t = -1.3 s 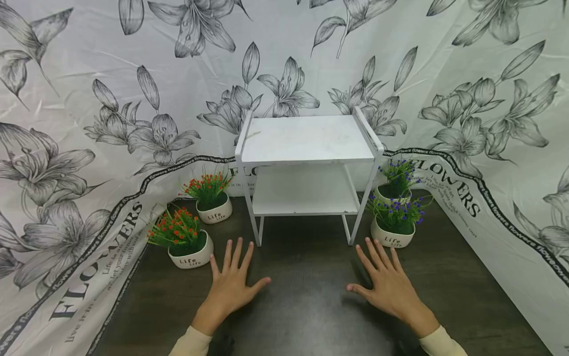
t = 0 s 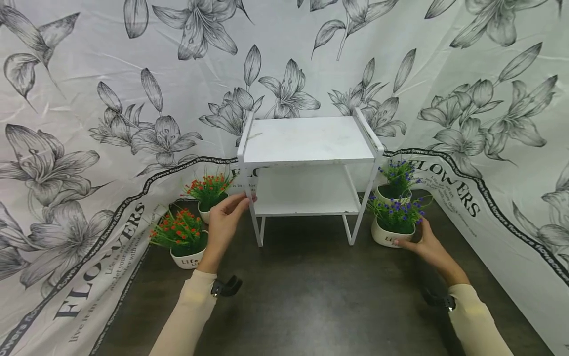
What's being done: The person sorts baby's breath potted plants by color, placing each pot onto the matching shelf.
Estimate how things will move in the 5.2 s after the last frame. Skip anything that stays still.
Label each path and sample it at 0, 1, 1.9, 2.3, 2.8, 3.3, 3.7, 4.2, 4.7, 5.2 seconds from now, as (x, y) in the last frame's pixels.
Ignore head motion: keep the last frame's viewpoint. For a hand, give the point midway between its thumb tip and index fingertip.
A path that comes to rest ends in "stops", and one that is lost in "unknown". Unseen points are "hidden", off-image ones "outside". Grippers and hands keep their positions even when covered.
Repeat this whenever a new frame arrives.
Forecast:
white pot with purple flowers: (394, 223) (397, 226) (408, 209) (411, 206) (411, 205) (393, 210) (367, 206) (330, 202) (304, 199) (285, 195)
right hand: (407, 226) (404, 227) (417, 212) (414, 217) (414, 219) (395, 228) (367, 212) (333, 206) (306, 204) (288, 196)

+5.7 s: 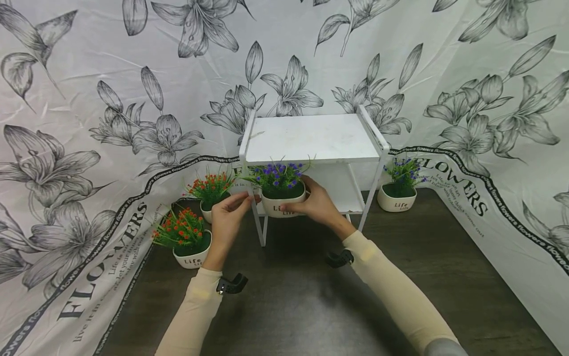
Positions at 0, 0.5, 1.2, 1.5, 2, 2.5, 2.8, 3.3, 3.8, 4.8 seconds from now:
right hand: (285, 190) (285, 182) (287, 180) (291, 179) (316, 178) (357, 185) (393, 183) (429, 181) (433, 181) (414, 194)

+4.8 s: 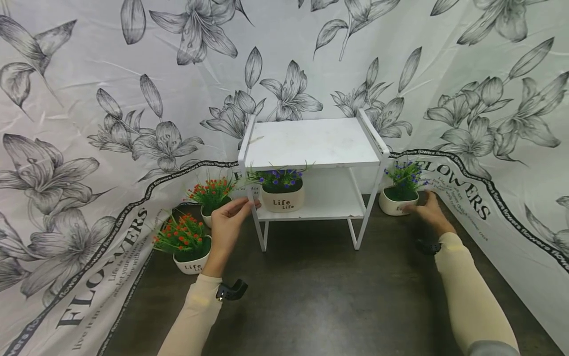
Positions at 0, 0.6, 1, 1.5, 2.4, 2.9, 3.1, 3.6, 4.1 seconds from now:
white pot with purple flowers: (401, 191) (400, 193) (401, 198) (403, 201) (408, 199) (411, 196) (413, 195) (416, 193) (415, 185)
right hand: (415, 197) (406, 199) (404, 202) (407, 204) (409, 202) (410, 198) (411, 197) (415, 195) (413, 193)

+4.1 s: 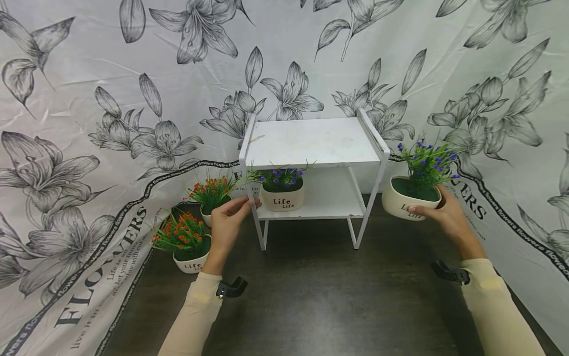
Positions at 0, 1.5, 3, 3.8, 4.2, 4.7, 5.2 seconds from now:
white pot with purple flowers: (415, 187) (402, 200) (339, 198) (332, 197) (330, 195) (329, 192) (328, 189)
right hand: (416, 197) (405, 219) (347, 201) (338, 200) (337, 197) (338, 192) (336, 188)

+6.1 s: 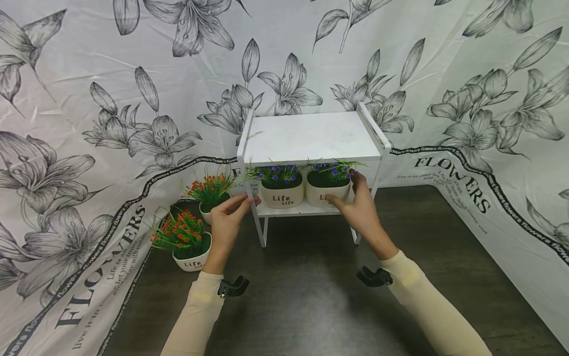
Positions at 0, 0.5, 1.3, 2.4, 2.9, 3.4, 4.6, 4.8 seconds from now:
white pot with orange flowers: (188, 245) (188, 245) (188, 245) (188, 245) (188, 245) (188, 245) (198, 249) (199, 248)
left hand: (249, 197) (250, 197) (249, 197) (210, 202) (148, 227) (151, 250) (191, 257) (193, 258)
right hand: (339, 183) (349, 193) (373, 190) stops

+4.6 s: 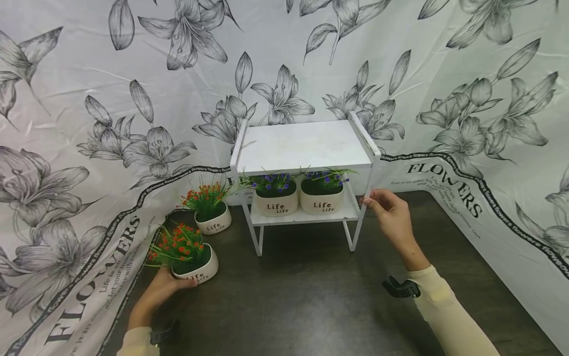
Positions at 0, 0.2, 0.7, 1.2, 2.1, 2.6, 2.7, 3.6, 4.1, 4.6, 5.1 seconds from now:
white pot with orange flowers: (189, 257) (190, 256) (189, 245) (185, 212) (258, 163) (308, 141) (319, 138) (345, 123) stops
left hand: (186, 266) (188, 267) (186, 252) (184, 221) (256, 174) (301, 153) (310, 150) (332, 131) (329, 131) (326, 126) (310, 125)

